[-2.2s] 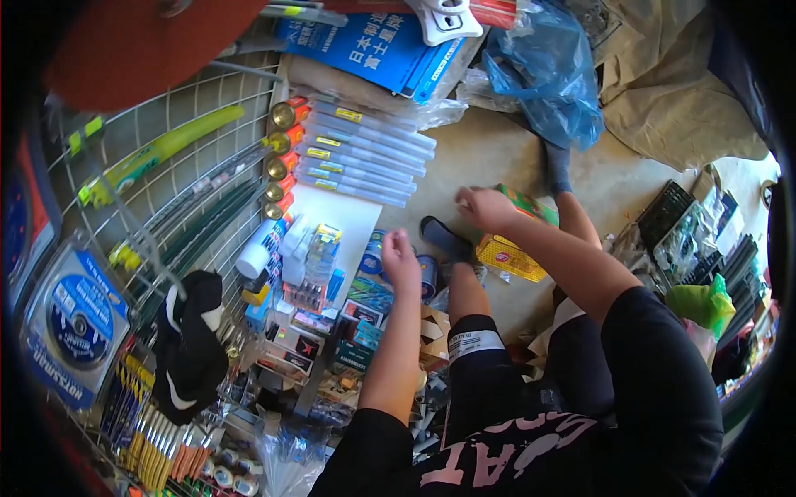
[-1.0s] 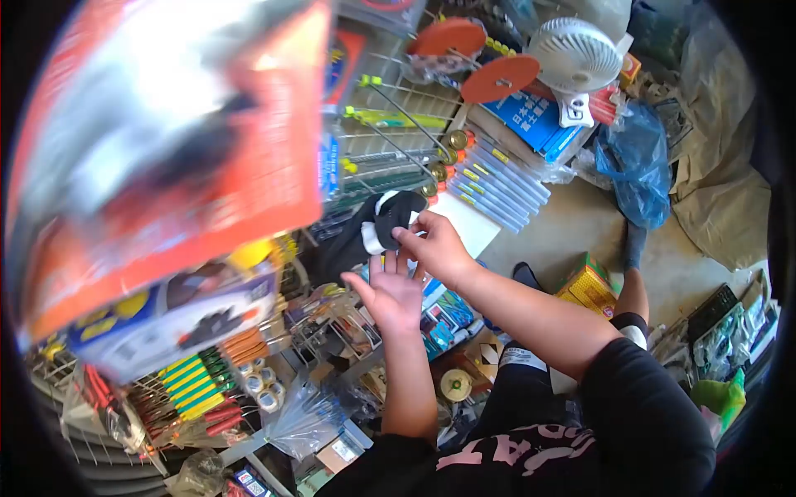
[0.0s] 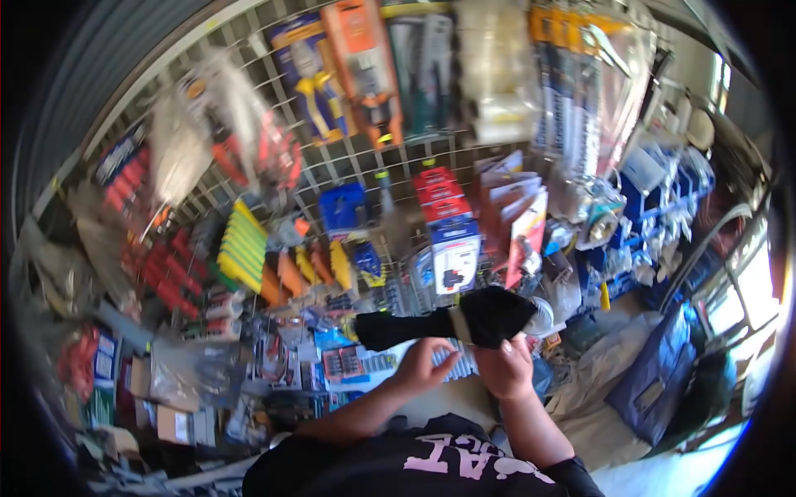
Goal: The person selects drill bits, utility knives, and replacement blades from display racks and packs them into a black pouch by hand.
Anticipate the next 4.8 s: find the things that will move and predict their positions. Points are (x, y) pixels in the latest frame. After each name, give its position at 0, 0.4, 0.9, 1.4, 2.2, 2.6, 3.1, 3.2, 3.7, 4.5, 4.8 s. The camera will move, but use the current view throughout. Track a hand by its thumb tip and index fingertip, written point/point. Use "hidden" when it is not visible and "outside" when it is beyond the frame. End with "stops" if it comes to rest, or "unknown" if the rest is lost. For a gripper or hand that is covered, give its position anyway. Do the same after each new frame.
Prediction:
black cloth pouch with white stripe: (454, 322) (493, 339) (452, 338) (504, 355) (381, 376) (336, 393) (322, 407) (327, 414) (338, 406) (323, 399) (330, 401)
yellow blade case: (239, 273) (239, 273) (239, 273) (239, 273) (236, 270) (236, 313) (307, 394) (283, 391) (307, 374) (315, 363) (305, 378)
left hand: (455, 359)/(448, 338) (456, 380)/(451, 350) (429, 343)/(428, 344) (486, 352)/(480, 348) (249, 280)/(231, 277) (242, 321)/(231, 322) (299, 402)/(307, 397) (273, 390)/(277, 381) (294, 399)/(307, 404) (318, 411)/(319, 424) (280, 379)/(289, 373)
right hand: (507, 347)/(493, 304) (532, 361)/(523, 296) (467, 371)/(462, 338) (509, 381)/(500, 379) (361, 361)/(369, 351) (319, 387)/(322, 368) (304, 401)/(309, 378) (305, 408)/(307, 391) (299, 385)/(308, 372) (292, 398)/(290, 383) (290, 386)/(297, 375)

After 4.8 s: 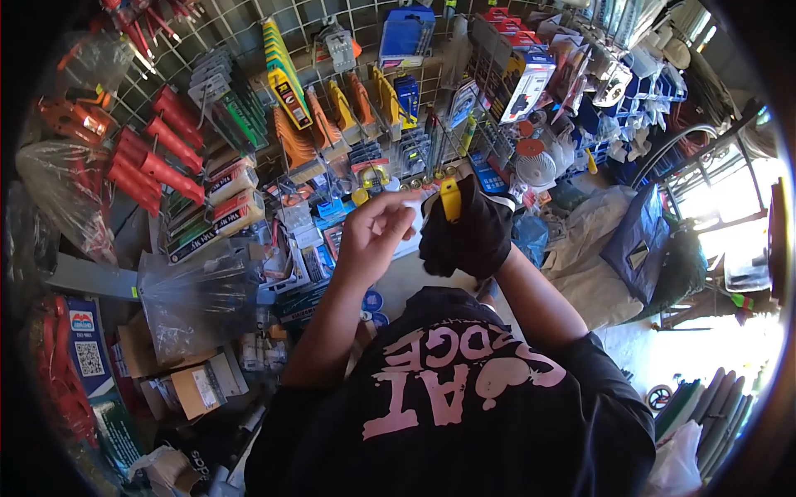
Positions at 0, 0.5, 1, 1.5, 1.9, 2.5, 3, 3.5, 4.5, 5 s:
black cloth pouch with white stripe: (469, 231) (432, 255) (407, 259) (435, 261) (486, 280) (435, 238) (622, 155) hidden hidden hidden
yellow blade case: (450, 200) (394, 227) (340, 241) (319, 320) (326, 351) hidden hidden hidden hidden hidden
left hand: (413, 214)/(419, 203) (394, 228)/(391, 224) (354, 247)/(360, 236) (320, 322)/(319, 320) (335, 355)/(327, 351) (436, 252)/(455, 266) (622, 174)/(629, 156) (647, 170)/(641, 169) (649, 177)/(645, 182) (649, 176)/(646, 183)
right hand: (425, 222)/(437, 200) (405, 256)/(407, 239) (386, 267)/(368, 256) (417, 280)/(423, 265) (488, 273)/(492, 266) (461, 255)/(454, 245) (614, 246)/(617, 243) (630, 268)/(635, 274) (631, 264)/(638, 272) (631, 260)/(640, 268)

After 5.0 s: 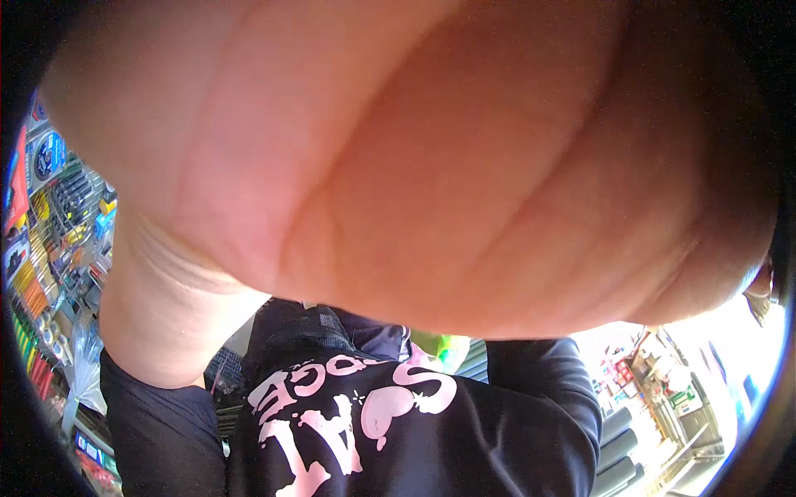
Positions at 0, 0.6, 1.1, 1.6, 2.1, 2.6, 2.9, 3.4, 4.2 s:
black cloth pouch with white stripe: hidden hidden hidden hidden (189, 354) (94, 396) (74, 415) hidden (303, 321)
left hand: (151, 116)/(300, 70) (155, 123)/(323, 93) (141, 95)/(328, 92) unknown
right hand: (528, 153)/(549, 170) (530, 144)/(556, 163) (530, 137)/(559, 160) (555, 127)/(589, 152) (205, 352)/(186, 314) (80, 386)/(77, 376) unknown

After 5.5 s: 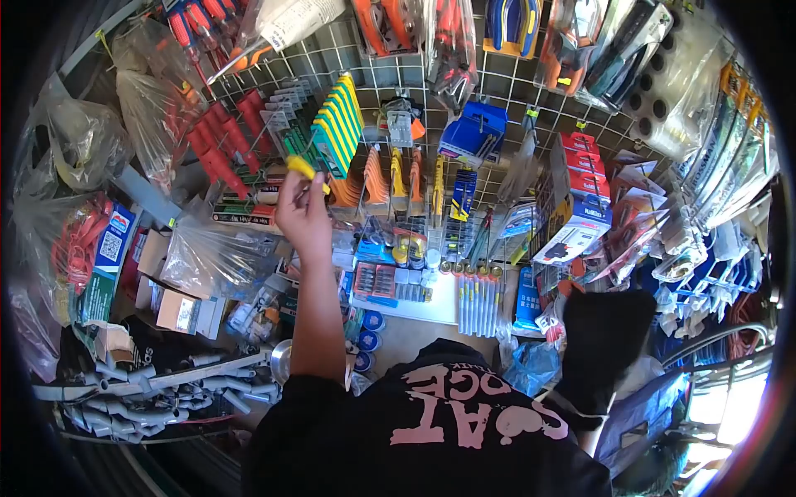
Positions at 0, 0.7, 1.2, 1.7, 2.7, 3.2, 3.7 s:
black cloth pouch with white stripe: (601, 352) (475, 301) (471, 267) (449, 274) (335, 341) (419, 349) (403, 355)
yellow blade case: (306, 173) (451, 300) (453, 277) (453, 251) (274, 312) (281, 353) (274, 351)
left hand: (319, 178)/(306, 166) (450, 316)/(457, 288) (460, 287)/(458, 264) (432, 275)/(433, 261) (303, 315)/(308, 311) (285, 349)/(284, 347) (334, 342)/(330, 321)
right hand: (614, 345)/(625, 340) (475, 285)/(476, 275) (458, 267)/(464, 226) (446, 262)/(451, 236) (336, 339)/(332, 333) (427, 351)/(426, 338) (408, 354)/(408, 343)

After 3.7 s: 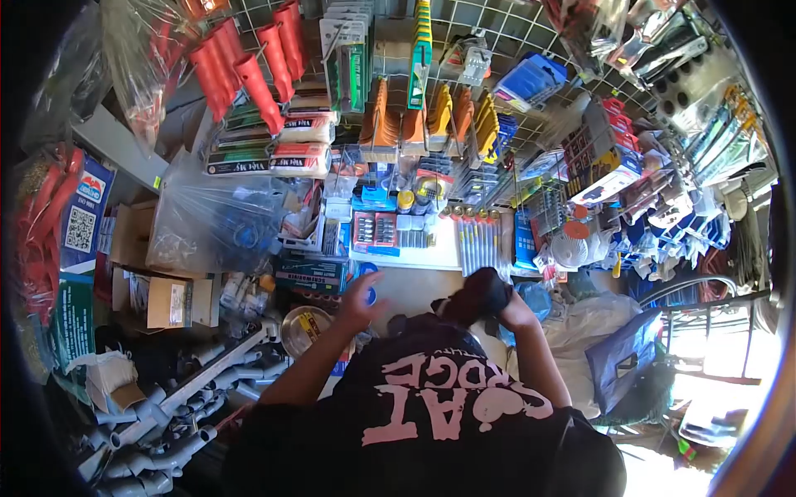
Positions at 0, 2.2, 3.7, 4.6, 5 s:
black cloth pouch with white stripe: (475, 298) (552, 280) (542, 286) (516, 294) (499, 301)
green blade case: (418, 75) (523, 279) (499, 302) (495, 268) (465, 272)
left hand: (388, 299)/(378, 275) (505, 290)/(509, 275) (496, 314)/(506, 301) (485, 272)/(491, 262) (459, 252)/(460, 253)
right hand: (484, 296)/(476, 285) (547, 295)/(569, 247) (559, 277)/(553, 255) (503, 307)/(512, 275) (488, 320)/(482, 291)

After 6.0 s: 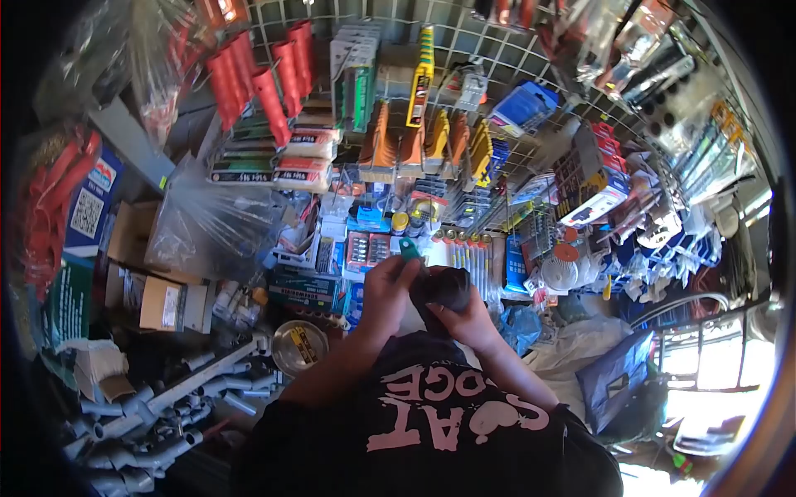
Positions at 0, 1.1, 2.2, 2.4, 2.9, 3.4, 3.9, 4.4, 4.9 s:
black cloth pouch with white stripe: (440, 296) (484, 307) (533, 324) (536, 302) (530, 311) (568, 315) (525, 315) (491, 316) (473, 326)
green blade case: (409, 252) (297, 336) hidden hidden hidden hidden hidden hidden hidden
yellow blade case: (419, 96) (419, 96) (416, 137) (509, 246) (478, 314) (532, 285) (542, 280) (495, 278) (452, 269)
left hand: (412, 260)/(419, 265) (299, 338)/(293, 338) (433, 162)/(423, 159) (498, 275)/(495, 258) (476, 327)/(468, 325) (512, 307)/(517, 310) (500, 326)/(502, 321) (495, 271)/(509, 275) (442, 254)/(456, 263)
right hand: (430, 306)/(432, 275) (474, 310)/(477, 284) (540, 322)/(545, 309) (555, 306)/(546, 281) (520, 314)/(526, 299) (584, 332)/(569, 273) (518, 318)/(532, 292) (483, 332)/(486, 301) (469, 335)/(471, 315)

